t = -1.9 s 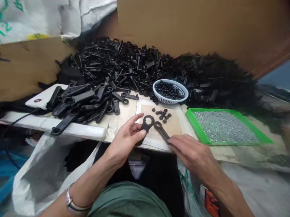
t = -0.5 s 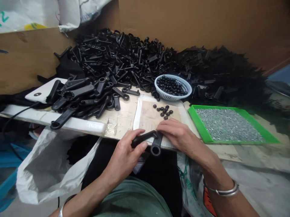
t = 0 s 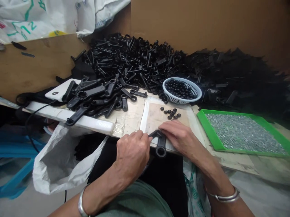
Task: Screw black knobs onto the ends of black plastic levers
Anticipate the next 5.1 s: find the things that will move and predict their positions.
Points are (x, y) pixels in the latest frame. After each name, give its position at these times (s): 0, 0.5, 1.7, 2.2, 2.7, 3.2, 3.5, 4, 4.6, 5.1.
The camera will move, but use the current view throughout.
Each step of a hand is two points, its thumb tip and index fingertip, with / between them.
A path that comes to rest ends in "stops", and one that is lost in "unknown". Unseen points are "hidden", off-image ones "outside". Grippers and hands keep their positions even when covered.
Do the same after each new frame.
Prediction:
black plastic lever: (152, 135) (151, 132) (149, 141) (149, 141) (150, 140) (150, 139) (149, 141) (151, 138) stops
black plastic lever: (161, 145) (157, 142) (157, 140) (157, 140) (159, 137) (160, 135) (160, 136) (161, 136) (162, 136) (166, 139)
black plastic lever: (129, 95) (129, 95) (137, 95) (158, 99) (190, 142) (183, 145) (182, 143) (181, 148) (181, 148) (176, 144)
black plastic lever: (139, 93) (139, 93) (139, 93) (171, 102) (200, 144) (208, 145) (191, 138) (185, 141) (190, 148) (187, 142)
left hand: (148, 138)/(145, 143) (149, 134)/(148, 140) (129, 123)/(130, 128) (135, 124)/(137, 127) (178, 148)/(183, 142) (184, 157)/(183, 152) (181, 156)/(182, 152) (180, 167)/(176, 155) (164, 156)/(169, 151) (170, 159)/(175, 154)
right hand: (164, 131)/(159, 131) (162, 131)/(157, 128) (144, 97)/(142, 98) (164, 100)/(159, 98) (203, 146)/(190, 139) (211, 150)/(207, 138) (200, 148)/(198, 136) (187, 148)/(189, 138) (201, 166)/(201, 152) (180, 162)/(176, 151)

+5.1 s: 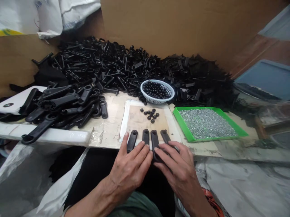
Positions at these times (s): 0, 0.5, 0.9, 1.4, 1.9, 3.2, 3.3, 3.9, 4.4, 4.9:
black plastic lever: (155, 143) (154, 138) (154, 137) stops
black plastic lever: (167, 139) (167, 142) (167, 142) (163, 133) (165, 136) (164, 135) (164, 136) (163, 135) (163, 139) (163, 148)
small round black knob: hidden hidden (157, 114) (158, 112) (169, 118) (167, 131) stops
small round black knob: hidden hidden hidden hidden hidden hidden hidden hidden (158, 116) (166, 124)
left hand: (149, 159)/(153, 153) (161, 159)/(165, 154) (162, 160)/(165, 153) (171, 154)/(172, 146) (169, 156)/(172, 150) (167, 158)/(172, 149) (167, 157)/(172, 150) (168, 157)/(171, 151) (165, 160)/(168, 153) (159, 158)/(162, 150)
right hand: (160, 160)/(156, 150) (175, 157)/(172, 146) (173, 151)/(171, 143) (159, 115)/(155, 116) (170, 120)/(166, 114) (168, 132)/(167, 130) (169, 131)/(167, 130) (165, 126)/(162, 120) (159, 118)/(156, 117) (166, 128)/(164, 122)

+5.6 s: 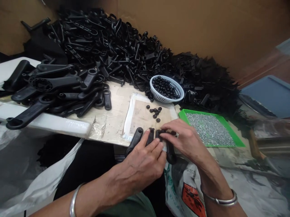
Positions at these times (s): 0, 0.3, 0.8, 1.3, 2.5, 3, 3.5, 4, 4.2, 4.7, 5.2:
black plastic lever: (135, 141) (135, 141) (135, 141) (135, 141) (135, 141) (135, 141) (135, 141) (135, 141) (135, 141) (135, 141) (135, 135)
black plastic lever: (150, 136) (150, 136) (150, 136) (150, 136) (150, 137) (149, 136) (149, 136) (149, 136) (149, 136) (150, 136) (149, 143)
black plastic lever: (158, 135) (158, 135) (159, 135) (158, 135) (157, 149) stops
small round black knob: hidden hidden hidden hidden (164, 126) (154, 129) (153, 129) (153, 129) (152, 130) (154, 128) (154, 128)
left hand: (163, 159)/(164, 152) (163, 159)/(164, 153) (163, 160)/(163, 153) (162, 157)/(162, 153) (149, 156)/(155, 151) (149, 155)/(154, 152) (150, 156)/(154, 151) (150, 156)/(154, 152) (151, 156)/(153, 151) (150, 155)/(154, 151) (145, 156)/(147, 147)
right hand: (163, 133)/(162, 130) (163, 133)/(163, 132) (161, 132)/(165, 135) (161, 134)/(162, 131) (167, 128)/(161, 123) (155, 131)/(154, 128) (154, 131)/(155, 133) (154, 131)/(156, 133) (155, 132)/(156, 137) (158, 128)/(153, 122) (162, 111)/(158, 109)

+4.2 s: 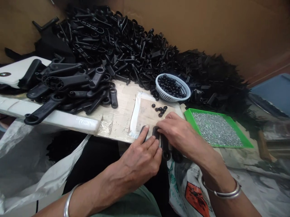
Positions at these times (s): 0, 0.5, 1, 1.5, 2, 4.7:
small round black knob: hidden (165, 107) (166, 108) (160, 125) (148, 128) (147, 122)
left hand: (157, 154)/(160, 149) (156, 152)/(160, 149) (153, 153)/(154, 145) (144, 155)/(147, 143) (145, 154)/(148, 143) (183, 171)/(186, 159)
right hand: (161, 130)/(162, 135) (164, 126)/(159, 120) (168, 110)/(164, 107) (163, 127)/(160, 123) (149, 129)/(150, 126) unknown

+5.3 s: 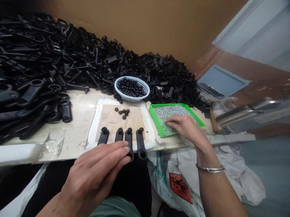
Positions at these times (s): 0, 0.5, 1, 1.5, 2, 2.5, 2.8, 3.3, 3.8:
pinch of small silver screws: hidden (170, 118) (130, 140) (105, 158) hidden hidden hidden (95, 162) (95, 161)
left hand: (123, 160)/(130, 151) (121, 145)/(130, 145) (113, 139)/(128, 138) (104, 144)/(118, 140) (100, 151)/(110, 140) (101, 151)/(110, 142) (101, 149)/(110, 141) (94, 142)/(110, 139) (90, 140)/(110, 138)
right hand: (169, 123)/(166, 125) (171, 119)/(170, 118) (137, 141)/(131, 140) (124, 152)/(113, 153) (147, 128)/(147, 127) (143, 128)/(142, 128) (143, 132)/(141, 131) (109, 154)/(99, 154) (111, 155)/(107, 159)

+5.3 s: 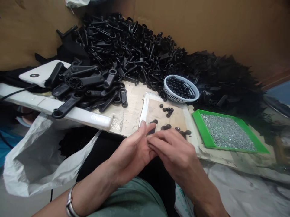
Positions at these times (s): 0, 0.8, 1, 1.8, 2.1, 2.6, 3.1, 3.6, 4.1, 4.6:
left hand: (145, 123)/(158, 125) (141, 122)/(153, 126) (141, 122)/(153, 126) (142, 122)/(156, 125) (140, 121)/(156, 122) (108, 101)/(130, 103) (105, 114)/(123, 115) (103, 119)/(122, 120) (108, 122)/(125, 122) (114, 127)/(128, 126)
right hand: (157, 145)/(148, 144) (173, 123)/(171, 123) (171, 124)/(170, 124) (164, 144)/(157, 140) (151, 144)/(143, 144) (171, 130)/(170, 130) (181, 145)/(181, 141) (189, 150)/(190, 145) unknown

